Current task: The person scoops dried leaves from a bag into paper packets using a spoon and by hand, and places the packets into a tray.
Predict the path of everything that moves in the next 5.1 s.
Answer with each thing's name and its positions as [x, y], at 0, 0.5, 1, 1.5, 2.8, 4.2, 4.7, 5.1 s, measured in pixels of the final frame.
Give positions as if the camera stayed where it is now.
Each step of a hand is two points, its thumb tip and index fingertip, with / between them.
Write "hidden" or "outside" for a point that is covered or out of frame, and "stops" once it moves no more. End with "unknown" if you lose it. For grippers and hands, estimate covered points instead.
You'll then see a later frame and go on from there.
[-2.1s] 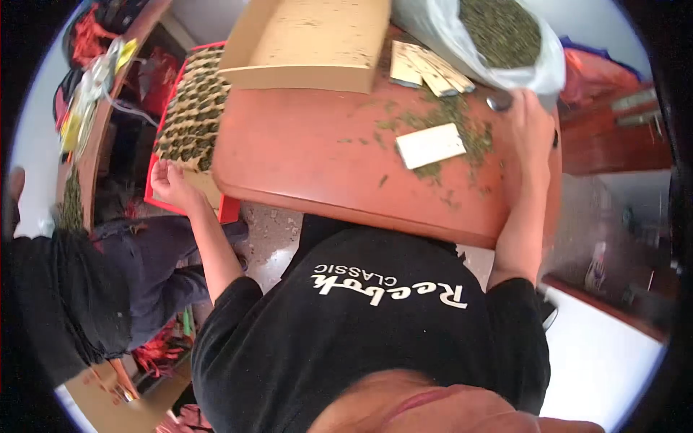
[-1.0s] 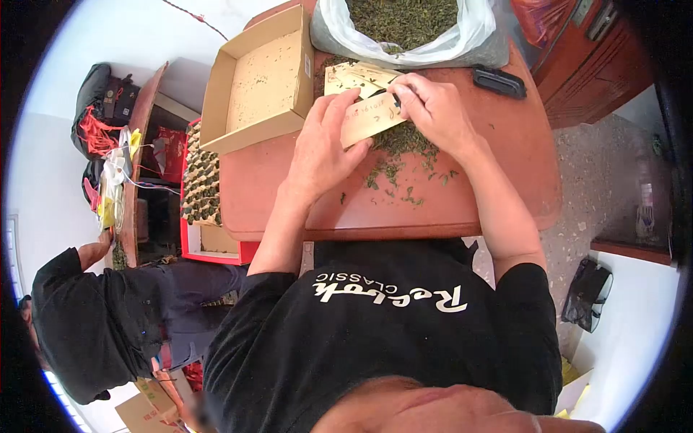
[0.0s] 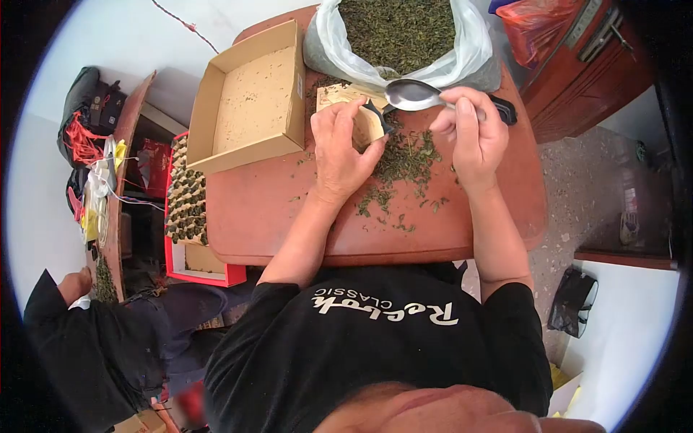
metal spoon: [422, 96] [395, 112] [400, 117] [403, 117] [403, 114] [434, 88] [404, 24] [382, 43]
tan paper packet: [367, 124] [365, 122] [372, 127] [374, 129] [379, 131] [381, 126] [386, 120] [381, 117]
left hand: [377, 136]/[362, 98] [375, 135]/[353, 97] [380, 145]/[364, 109] [382, 147]/[368, 110] [381, 146]/[368, 115] [381, 144]/[368, 111] [382, 143]/[364, 109] [374, 139]/[356, 107]
right hand: [461, 101]/[443, 93] [423, 115]/[414, 112] [431, 98]/[416, 106] [434, 96]/[419, 104] [435, 101]/[419, 105] [487, 84]/[466, 80] [421, 10]/[412, 13] [389, 34]/[384, 33]

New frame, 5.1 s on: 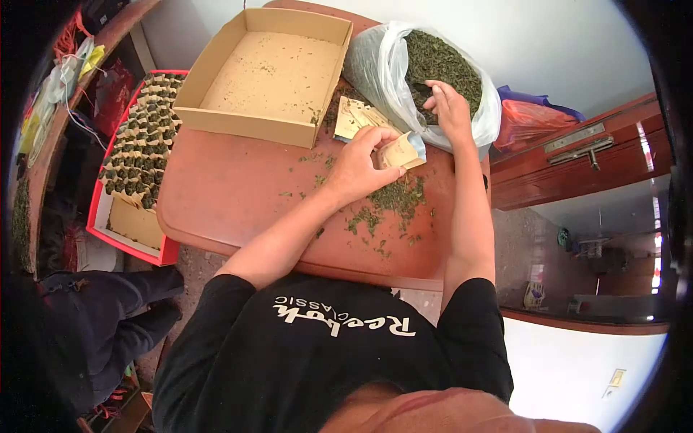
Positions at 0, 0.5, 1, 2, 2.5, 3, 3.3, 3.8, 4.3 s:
metal spoon: [424, 91] [434, 108] [449, 114] [452, 125] [433, 114] [451, 116] [446, 130] [417, 136] [434, 119]
left hand: [400, 171]/[394, 137] [394, 162]/[386, 130] stops
right hand: [436, 88]/[429, 84] [447, 97]/[436, 99] [469, 106]/[456, 104] [483, 120]/[472, 116] [448, 106]/[438, 108] [473, 111]/[464, 108] [476, 119]/[465, 119] [434, 137]/[429, 132] [456, 104]/[447, 107]

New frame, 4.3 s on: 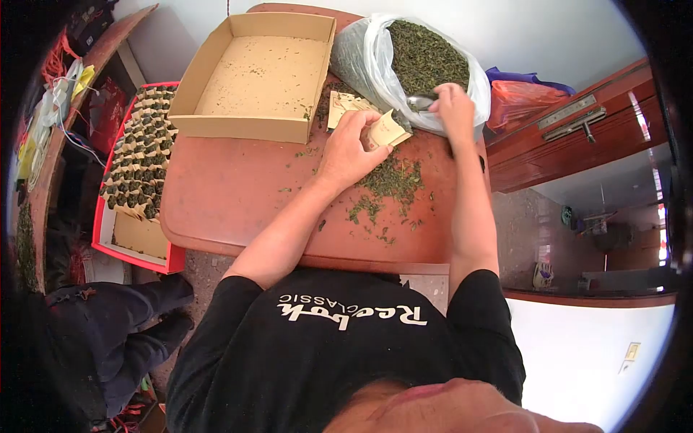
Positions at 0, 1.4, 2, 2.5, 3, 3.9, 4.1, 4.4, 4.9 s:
metal spoon: [423, 104] [415, 120] [454, 128] [461, 152] [455, 151] [437, 153] [438, 152] [442, 152] [444, 155]
tan paper packet: [387, 132] [386, 129] [390, 133] [218, 161] [106, 223] [110, 211] [109, 210] [108, 208] hidden
left hand: [387, 148]/[375, 117] [389, 148]/[375, 116] [389, 149]/[380, 117] [229, 185]/[203, 148] [113, 222]/[103, 222] [116, 209]/[109, 201] [112, 209]/[104, 208] [108, 211]/[100, 210] [342, 168]/[354, 149]
right hand: [444, 87]/[435, 91] [442, 126]/[432, 119] [482, 146]/[475, 133] [491, 162]/[483, 154] [484, 159]/[476, 152] [465, 154]/[457, 149] [467, 154]/[459, 149] [470, 157]/[462, 151] [472, 161]/[461, 155]

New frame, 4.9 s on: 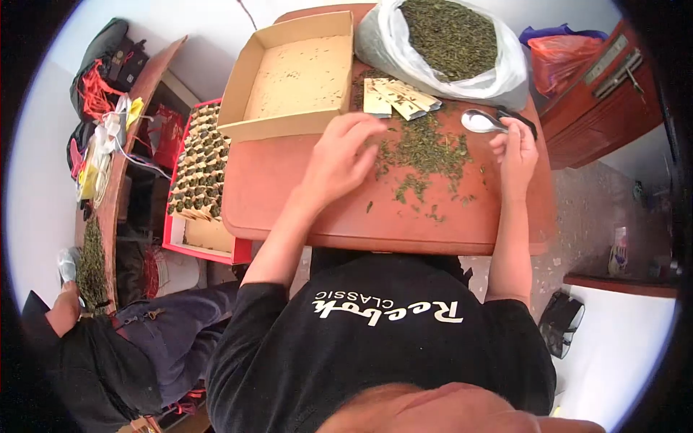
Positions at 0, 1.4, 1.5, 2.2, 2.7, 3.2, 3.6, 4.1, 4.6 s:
tan paper packet: [409, 101] [438, 114] [441, 118] [444, 121] [452, 115] [433, 101] [432, 107] [442, 114] [449, 122]
left hand: [373, 147]/[380, 127] [424, 130]/[425, 96] [427, 134]/[429, 99] [437, 138]/[439, 107] [448, 136]/[445, 102] [428, 122]/[423, 90] [428, 124]/[422, 94] [433, 129]/[433, 101] [435, 136]/[443, 109]
right hand: [514, 124]/[502, 119] [513, 127]/[501, 121] [516, 127]/[504, 121] [504, 136]/[488, 131] [518, 136]/[502, 128] [520, 132]/[506, 124] [521, 132]/[507, 125] [508, 136]/[497, 129] [503, 134]/[488, 131]

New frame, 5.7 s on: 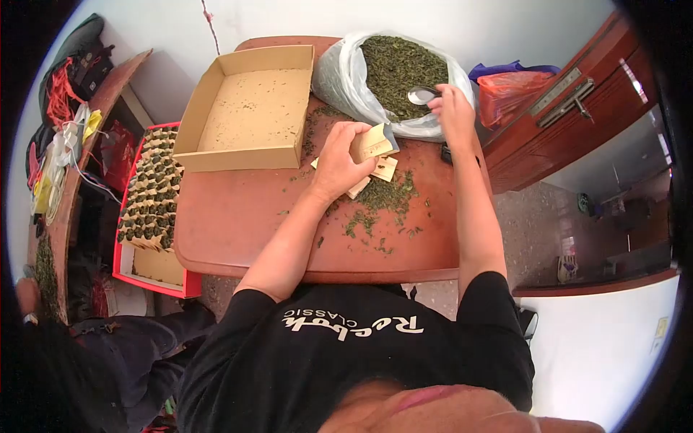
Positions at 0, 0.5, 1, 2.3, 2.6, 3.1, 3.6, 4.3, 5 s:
metal spoon: [424, 95] [410, 102] [414, 114] [416, 99] [400, 101] [417, 103] [403, 116] [380, 123] [402, 112]
right hand: [448, 89]/[437, 88] [423, 91]/[413, 92] [439, 99]/[426, 101] [424, 87]/[424, 87] [410, 91]/[400, 92] [436, 92]/[426, 92] [429, 97]/[417, 101] [399, 113]/[391, 113] [415, 100]/[406, 102]

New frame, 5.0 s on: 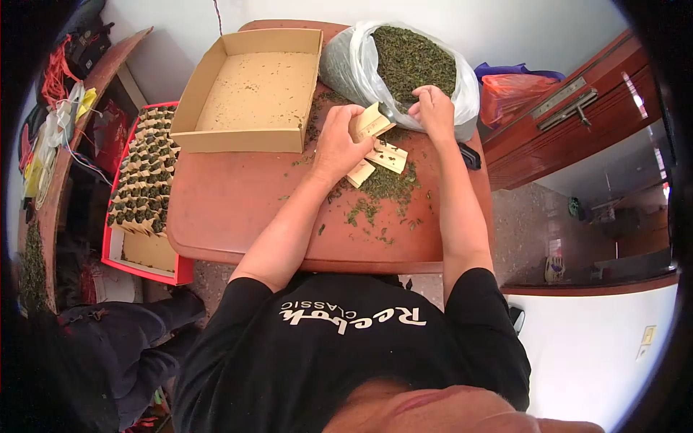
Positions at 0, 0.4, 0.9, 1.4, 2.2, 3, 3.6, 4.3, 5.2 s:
metal spoon: [409, 103] [418, 104] [428, 97] [392, 105] [443, 130] [433, 145] stops
tan paper packet: [372, 121] [371, 122] [368, 120] [366, 119] [370, 120] [147, 230] [122, 236] [126, 231] [129, 232]
left hand: [370, 138]/[360, 112] [369, 137]/[360, 111] [369, 135]/[358, 109] [366, 135]/[355, 109] [373, 134]/[362, 108] [162, 235]/[138, 222] [125, 230]/[120, 236] [133, 224]/[121, 232] [139, 232]/[121, 234]
right hand: [424, 92]/[414, 94] [439, 95]/[427, 94] [448, 92]/[438, 88] [415, 97]/[404, 97] [474, 142]/[466, 131] [464, 146]/[457, 138] [458, 144]/[450, 138] stops

